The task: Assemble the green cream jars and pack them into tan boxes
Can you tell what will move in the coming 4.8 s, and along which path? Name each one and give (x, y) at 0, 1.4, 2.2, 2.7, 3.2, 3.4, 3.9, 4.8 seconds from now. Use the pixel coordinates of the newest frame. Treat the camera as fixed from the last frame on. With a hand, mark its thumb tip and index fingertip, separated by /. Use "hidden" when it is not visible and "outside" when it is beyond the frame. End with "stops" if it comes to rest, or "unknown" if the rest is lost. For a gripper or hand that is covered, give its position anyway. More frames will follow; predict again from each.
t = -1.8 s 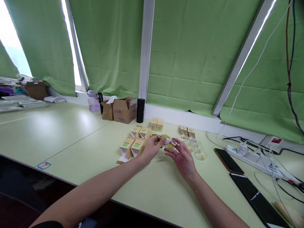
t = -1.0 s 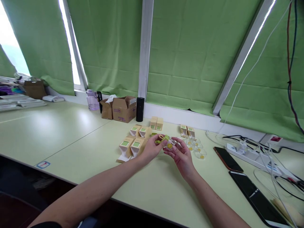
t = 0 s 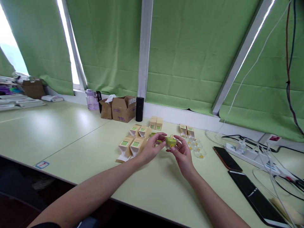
green jar lid with white insert: (171, 142) (169, 143) (167, 148) (168, 155) stops
clear cream jar base: (171, 146) (172, 145) (167, 151) (168, 160) stops
tan box with green label: (183, 130) (183, 130) (183, 130) (182, 128) (182, 128) (179, 126) (165, 131) (172, 145)
left hand: (168, 142)/(167, 137) (172, 149)/(167, 136) (170, 156)/(171, 142) (170, 164)/(173, 151) (170, 152)/(171, 145) (165, 142)/(167, 140) (159, 126)/(163, 133) (168, 147)/(167, 140)
right hand: (171, 146)/(174, 137) (168, 149)/(175, 137) (188, 135)/(186, 132) (181, 135)/(181, 135) (182, 136)/(181, 136) (185, 131)/(180, 130) (173, 150)/(166, 152) (178, 152)/(176, 139)

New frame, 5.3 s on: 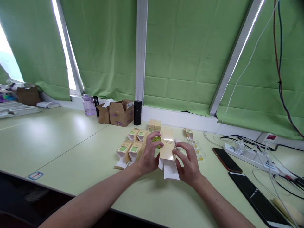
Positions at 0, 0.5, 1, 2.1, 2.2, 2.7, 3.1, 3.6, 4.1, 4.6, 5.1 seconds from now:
tan box with green label: (168, 153) (172, 155) (175, 142) (170, 143) (170, 143) (170, 143) (170, 143) (170, 143) (171, 143) (173, 142) (170, 141)
left hand: (164, 152)/(163, 147) (165, 151)/(166, 144) (168, 152)/(163, 136) (166, 151)/(167, 140) (167, 151)/(167, 140) (166, 149)/(167, 141) (168, 149)/(167, 142) (168, 149)/(168, 143) (167, 152)/(169, 141) (172, 162)/(170, 137) (169, 152)/(167, 138)
right hand: (178, 157)/(172, 152) (174, 160)/(176, 149) (177, 154)/(185, 141) (178, 150)/(174, 141) (177, 152)/(174, 141) (174, 153)/(173, 142) (174, 152)/(173, 142) (175, 151)/(173, 143) (175, 150)/(174, 142) (176, 149)/(176, 141) (175, 150)/(173, 141)

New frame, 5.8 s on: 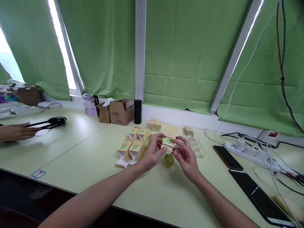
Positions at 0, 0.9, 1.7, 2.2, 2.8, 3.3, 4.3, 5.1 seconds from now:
green jar lid with white insert: (169, 158) (169, 158) (169, 158) (169, 158) (169, 158) (169, 158) (169, 158) (176, 154)
clear cream jar base: (169, 164) (169, 164) (169, 164) (169, 164) (169, 164) (169, 164) (168, 164) (176, 160)
tan box with green label: (169, 139) (170, 139) (170, 138) (169, 138) (169, 133) (169, 132) (161, 137) (166, 151)
left hand: (168, 148)/(165, 138) (169, 148)/(166, 138) (170, 148)/(168, 139) (168, 146)/(168, 140) (167, 148)/(168, 137) (166, 145)/(165, 132) (161, 142)/(157, 132) (164, 153)/(163, 140)
right hand: (174, 151)/(172, 141) (174, 150)/(172, 141) (174, 148)/(172, 141) (174, 148)/(171, 142) (174, 148)/(172, 138) (173, 153)/(177, 135) (172, 162)/(170, 155) (181, 158)/(179, 156)

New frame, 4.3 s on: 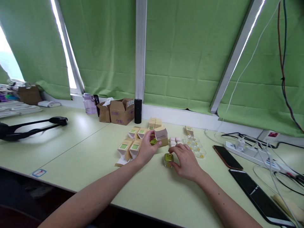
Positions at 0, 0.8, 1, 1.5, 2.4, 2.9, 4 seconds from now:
green jar lid with white insert: (169, 157) (176, 154) (177, 154) (177, 153) (179, 140) (176, 142) (171, 152)
clear cream jar base: (168, 163) (176, 159) (176, 159) (176, 159) (175, 143) (173, 145) (170, 157)
tan box with green label: (161, 137) (167, 151) (166, 152) (167, 153) (169, 158) stops
left hand: (162, 141)/(158, 132) (164, 153)/(163, 140) (162, 147)/(163, 143) (164, 144)/(166, 140) (164, 150)/(170, 140) (163, 151)/(170, 141) (161, 153)/(169, 141)
right hand: (172, 162)/(170, 154) (181, 158)/(179, 155) (181, 158)/(180, 155) (181, 158)/(179, 154) (181, 145)/(180, 138) (179, 147)/(178, 140) (175, 157)/(173, 154)

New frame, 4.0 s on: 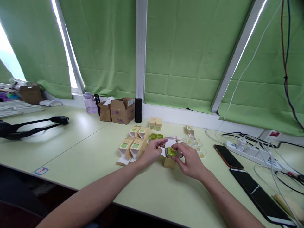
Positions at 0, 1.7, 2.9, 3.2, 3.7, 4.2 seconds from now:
left hand: (161, 152)/(169, 140) (162, 150)/(170, 140) (168, 150)/(167, 141) stops
right hand: (176, 156)/(174, 153) (182, 143)/(179, 142) (178, 152)/(178, 142) (177, 152)/(177, 142) (173, 151)/(176, 143) (171, 152)/(175, 143)

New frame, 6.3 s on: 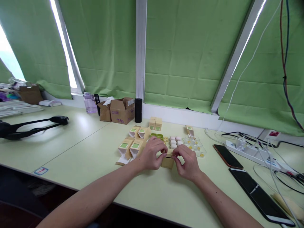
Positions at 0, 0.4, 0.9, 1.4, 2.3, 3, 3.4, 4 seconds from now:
tan box with green label: (168, 161) (168, 160) (168, 160) (168, 160) (169, 159) (169, 158) (170, 158) (172, 156)
left hand: (164, 153)/(165, 155) (164, 155)/(164, 157) (165, 155)/(162, 159) (165, 152)/(162, 158) (163, 144)/(159, 153) (164, 147)/(159, 156) (165, 148)/(159, 157) (173, 166)/(176, 151)
right hand: (175, 156)/(174, 158) (175, 158)/(174, 160) (175, 159)/(176, 162) (175, 159)/(175, 161) (180, 152)/(177, 148) (179, 154)/(175, 151) (179, 153)/(175, 153) (183, 152)/(179, 148)

